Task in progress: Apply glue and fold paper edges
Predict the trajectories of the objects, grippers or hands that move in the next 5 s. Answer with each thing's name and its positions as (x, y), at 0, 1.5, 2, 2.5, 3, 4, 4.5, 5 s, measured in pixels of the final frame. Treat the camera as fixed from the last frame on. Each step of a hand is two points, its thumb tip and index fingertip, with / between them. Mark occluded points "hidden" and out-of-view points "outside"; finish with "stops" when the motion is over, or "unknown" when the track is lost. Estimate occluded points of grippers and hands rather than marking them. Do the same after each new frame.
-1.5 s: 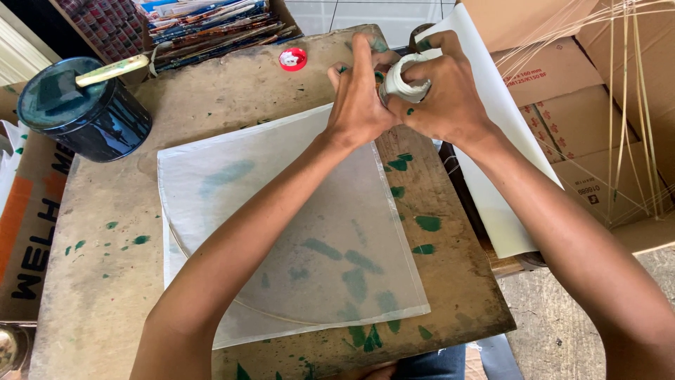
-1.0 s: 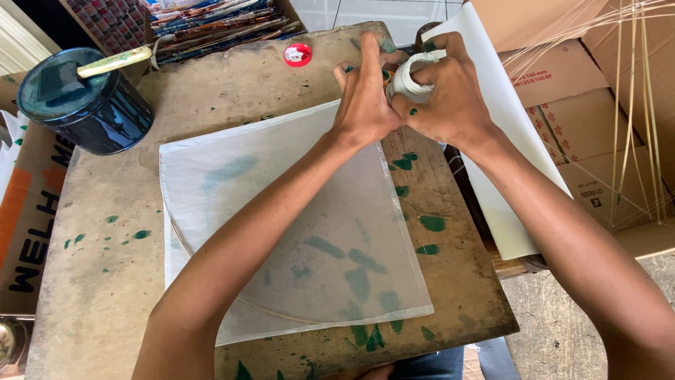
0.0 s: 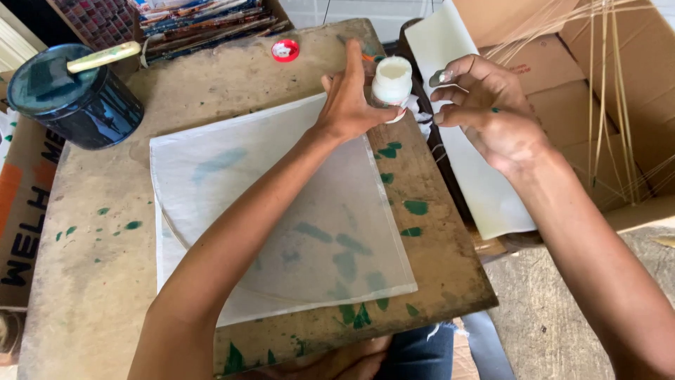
left hand: (404, 115)/(368, 65) (363, 193)/(379, 171) (361, 192)/(379, 170) (368, 199)/(377, 170) (367, 199)/(375, 168) (362, 202)/(372, 172) stops
right hand: (440, 125)/(445, 83) (414, 180)/(388, 173) (413, 181)/(387, 174) (419, 197)/(391, 190) (424, 196)/(394, 200) (412, 195)/(381, 175) (416, 203)/(380, 185) (419, 201)/(381, 185)

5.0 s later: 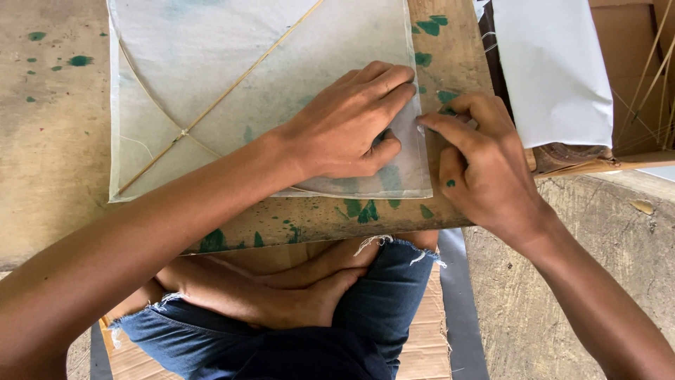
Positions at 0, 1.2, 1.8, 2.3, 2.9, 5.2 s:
left hand: (394, 135)/(407, 100) (397, 135)/(412, 92) (396, 135)/(414, 88) (396, 139)/(412, 89) (405, 101)/(396, 99) outside
right hand: (463, 145)/(421, 117) (450, 152)/(424, 129) (454, 170)/(436, 166) (464, 169)/(429, 155) (506, 83)/(489, 57) outside

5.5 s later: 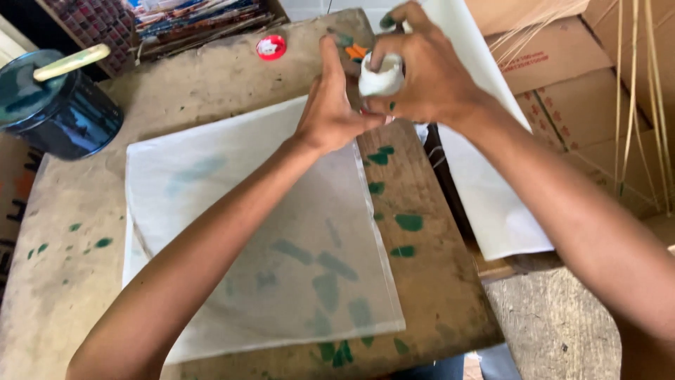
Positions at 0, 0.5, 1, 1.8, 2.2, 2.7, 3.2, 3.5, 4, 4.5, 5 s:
left hand: (388, 114)/(349, 54) (393, 111)/(356, 49) (397, 109)/(357, 53) (400, 110)/(359, 66) (377, 195)/(381, 187) (392, 270)/(390, 230) (393, 279)/(387, 230) stops
right hand: (375, 108)/(377, 75) (382, 114)/(385, 102) (377, 114)/(389, 106) (393, 95)/(397, 42) (429, 198)/(414, 188) (418, 241)/(403, 239) (419, 241)/(401, 245) (419, 243)/(397, 243) (421, 245)/(400, 244) (417, 247)/(397, 245) (410, 258)/(399, 261)

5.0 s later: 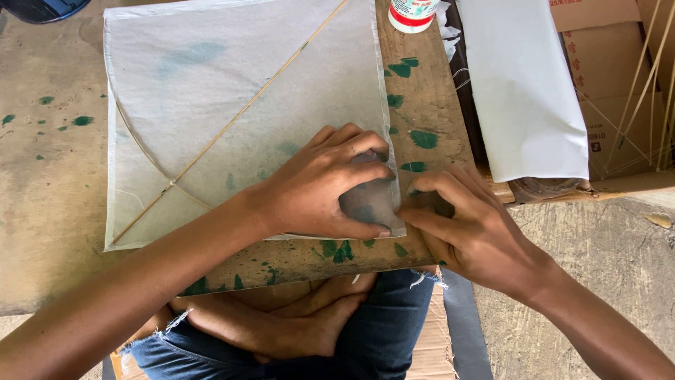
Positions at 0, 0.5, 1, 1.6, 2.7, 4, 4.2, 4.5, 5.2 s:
white paper kite with bamboo frame: (248, 116) (248, 116) (248, 116) (248, 116) (248, 116) (248, 116) (248, 116) (248, 116) (199, 106)
left hand: (387, 237)/(387, 179) (384, 238)/(386, 176) (385, 241)/(387, 179) (394, 240)/(392, 158) (417, 27)/outside (432, 13)/outside (390, 69)/(399, 30) (336, 170)/(332, 139) (342, 241)/(340, 202)
right hand: (413, 214)/(401, 217) (422, 219)/(409, 226) (435, 206)/(417, 206) (422, 223)/(403, 220) (404, 15)/(427, 12) (453, 14)/outside (453, 76)/(457, 39) (421, 141)/(405, 118) (400, 209)/(371, 189)

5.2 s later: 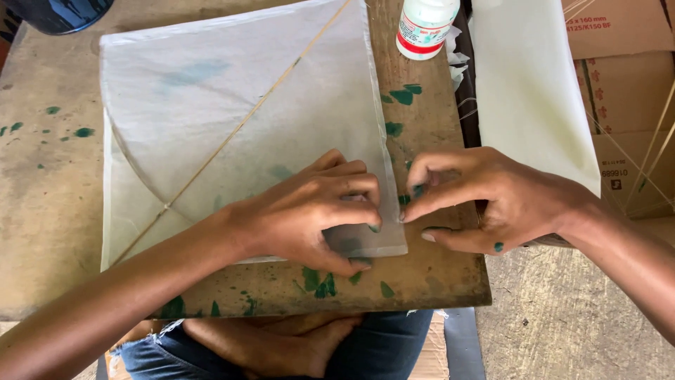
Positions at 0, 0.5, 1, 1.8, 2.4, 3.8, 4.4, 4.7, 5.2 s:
white paper kite with bamboo frame: (246, 132) (217, 137) (217, 132) (203, 135) stops
left hand: (370, 267)/(371, 230) (360, 235)/(372, 212) (365, 227)/(389, 171) (359, 223)/(388, 164) (360, 220)/(387, 166) stops
right hand: (429, 240)/(403, 220) (430, 175)/(408, 158) (428, 193)/(405, 166) (426, 197)/(396, 166) (426, 198)/(396, 163) (428, 206)/(412, 186) (428, 199)/(407, 174) (425, 197)/(409, 179) (428, 195)/(407, 183)

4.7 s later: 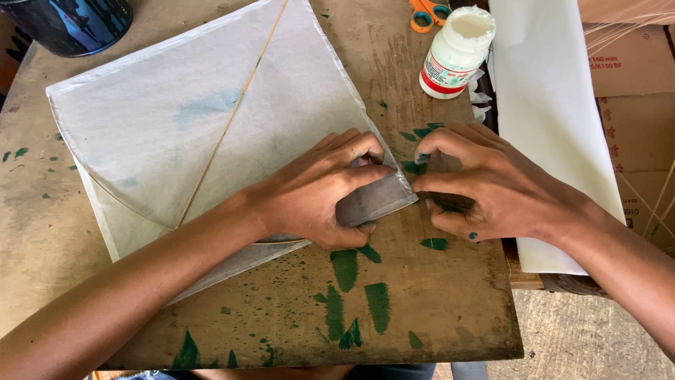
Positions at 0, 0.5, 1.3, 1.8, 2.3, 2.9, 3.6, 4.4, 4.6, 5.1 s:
white paper kite with bamboo frame: (219, 141) (219, 141) (219, 141) (219, 141) (219, 141) (219, 141) (219, 141) (294, 187) (300, 193) (312, 230)
left hand: (371, 230)/(395, 178) (369, 230)/(392, 181) (370, 230)/(394, 182) (369, 231)/(391, 182) (370, 230)/(395, 182) (377, 230)/(387, 178) (366, 59)/(366, 49) (360, 12)/(359, 16) (354, 15)/(355, 19) (319, 28)/(311, 43)
right hand: (431, 212)/(415, 194) (434, 209)/(414, 197) (431, 210)/(409, 198) (433, 208)/(418, 192) (434, 208)/(405, 177) (441, 205)/(416, 171) (463, 179)/(437, 148) (365, 62)/(372, 16) (356, 63)/(370, 7) (341, 80)/(348, 15)

